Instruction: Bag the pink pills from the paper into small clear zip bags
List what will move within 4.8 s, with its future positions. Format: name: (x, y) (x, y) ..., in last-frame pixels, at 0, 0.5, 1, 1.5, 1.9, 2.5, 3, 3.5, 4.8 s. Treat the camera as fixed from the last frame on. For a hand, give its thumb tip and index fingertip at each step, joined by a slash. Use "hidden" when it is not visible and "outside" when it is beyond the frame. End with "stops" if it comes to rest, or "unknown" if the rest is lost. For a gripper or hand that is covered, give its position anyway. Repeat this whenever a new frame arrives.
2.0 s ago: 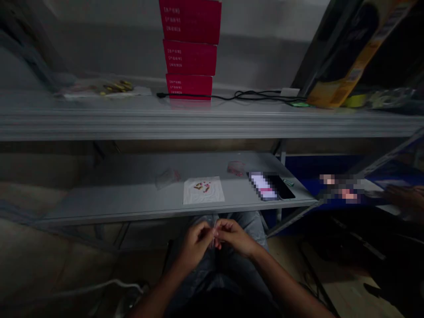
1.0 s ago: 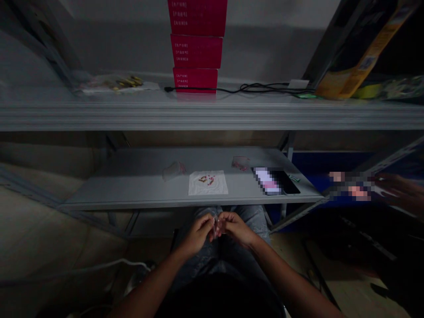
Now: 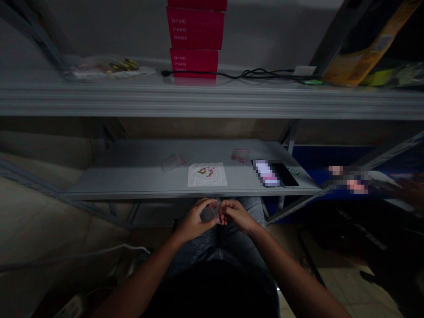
small clear zip bag: (213, 212) (212, 210) (189, 187) (195, 169) (194, 167) (178, 152) (195, 169) (181, 149) (176, 161)
left hand: (216, 219)/(217, 203) (215, 212)/(217, 204) (198, 187)/(196, 180) (197, 175)/(198, 169) (197, 172)/(199, 167) (179, 143)/(186, 147) (194, 174)/(198, 168) (185, 152)/(184, 145) (184, 164)/(177, 151)
right hand: (219, 210)/(221, 215) (216, 213)/(216, 219) (223, 191)/(223, 182) (198, 184)/(200, 165) stops

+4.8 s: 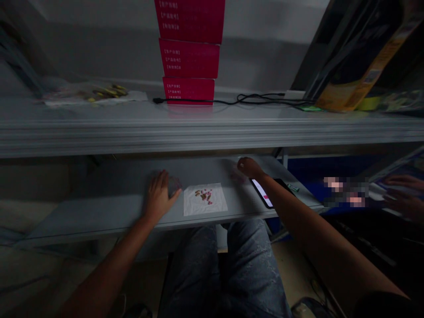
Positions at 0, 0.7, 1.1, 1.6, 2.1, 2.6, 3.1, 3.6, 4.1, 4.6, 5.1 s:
small clear zip bag: hidden (244, 169) (240, 216) (222, 263) (220, 268) (222, 255) (223, 258) (216, 257) (208, 262) (193, 196) (194, 195)
left hand: (179, 190)/(172, 175) (197, 234)/(201, 229) (209, 250)/(211, 250) (226, 260)/(222, 272) (222, 266)/(224, 280) (218, 262)/(217, 250) (226, 270)/(223, 242) (218, 257)/(220, 244) (213, 247)/(215, 243) (197, 202)/(196, 197) (196, 202)/(195, 196)

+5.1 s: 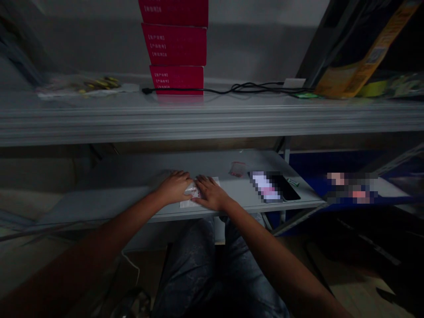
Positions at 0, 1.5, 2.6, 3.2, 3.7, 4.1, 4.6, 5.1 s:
small clear zip bag: (191, 188) (171, 179) (167, 179) stops
small clear zip bag: hidden hidden hidden (238, 171) (207, 233) (210, 240) (211, 245) (210, 237)
left hand: (193, 195)/(192, 189) (172, 185)/(173, 176) (197, 228)/(203, 226) (195, 228)/(201, 229) (207, 234)/(210, 241) (211, 237)/(211, 248) (210, 241)/(211, 251) (206, 236)/(206, 244)
right hand: (193, 202)/(193, 182) (207, 178)/(207, 169) (243, 165)/(243, 163) (245, 163)/(241, 159) (210, 237)/(210, 226) (210, 244)/(211, 235) (211, 247)/(217, 242) (215, 238)/(222, 236)

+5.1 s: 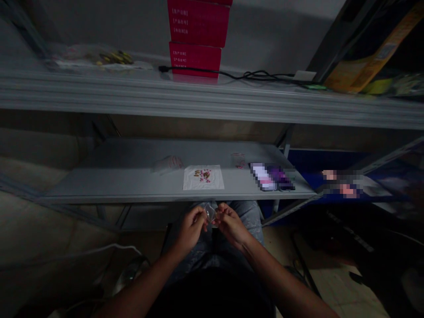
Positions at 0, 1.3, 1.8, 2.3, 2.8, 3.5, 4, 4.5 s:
small clear zip bag: (211, 215) (207, 225) (189, 201) (193, 172) (194, 165) (177, 157) (175, 160) (175, 160)
left hand: (208, 214)/(207, 221) (211, 213)/(213, 210) (192, 189)/(194, 187) (194, 178)/(192, 174) (196, 169)/(195, 169) (174, 153)/(173, 150) (177, 168)/(175, 159) (174, 167)/(174, 155)
right hand: (216, 216)/(222, 214) (215, 216)/(215, 224) (217, 193)/(218, 185) (196, 184)/(198, 167) (197, 184)/(197, 169) (197, 184)/(198, 169) (229, 153)/(227, 150) unknown

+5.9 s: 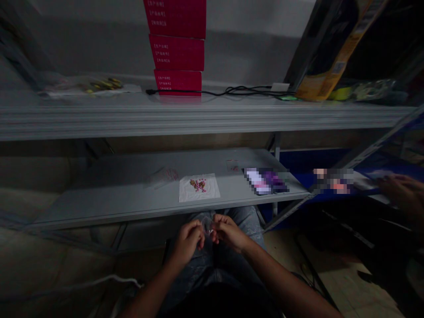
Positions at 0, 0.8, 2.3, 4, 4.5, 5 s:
small clear zip bag: (207, 229) (205, 224) (186, 184) (169, 176) (166, 176) (166, 176)
small clear zip bag: (233, 165) (233, 165) (233, 165) (233, 165) (230, 164) (210, 225)
left hand: (204, 227)/(202, 238) (208, 226)/(208, 217) (188, 189)/(187, 184) (170, 181)/(169, 172) (173, 184)/(173, 172) (213, 217)/(212, 228)
right hand: (211, 227)/(215, 229) (214, 222)/(214, 221) (190, 198)/(190, 179) (227, 162)/(224, 157) (237, 159)/(236, 160) (210, 225)/(211, 229)

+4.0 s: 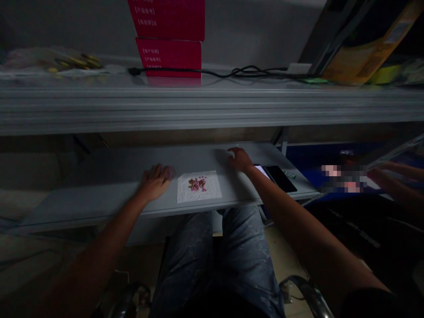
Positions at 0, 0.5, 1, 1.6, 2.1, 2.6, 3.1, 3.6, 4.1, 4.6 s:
small clear zip bag: (233, 159) (235, 162) (212, 235) (212, 237) (214, 241) (215, 243) (214, 236) (216, 233) (212, 230) (212, 234)
left hand: (168, 179)/(167, 169) (170, 184)/(170, 170) (214, 222)/(213, 234) (212, 229)/(212, 237) (215, 233)/(217, 243) (215, 235)/(216, 244) (208, 231)/(207, 240) (219, 239)/(214, 214) (215, 228)/(213, 215) (212, 224)/(218, 219)
right hand: (230, 158)/(227, 152) (241, 155)/(239, 156) (212, 232)/(212, 235) (211, 235)/(215, 230) (213, 235)/(217, 232) (215, 237)/(220, 233) (218, 229)/(224, 226) (220, 226)/(225, 224) (221, 220)/(224, 220) (217, 226)/(215, 232)

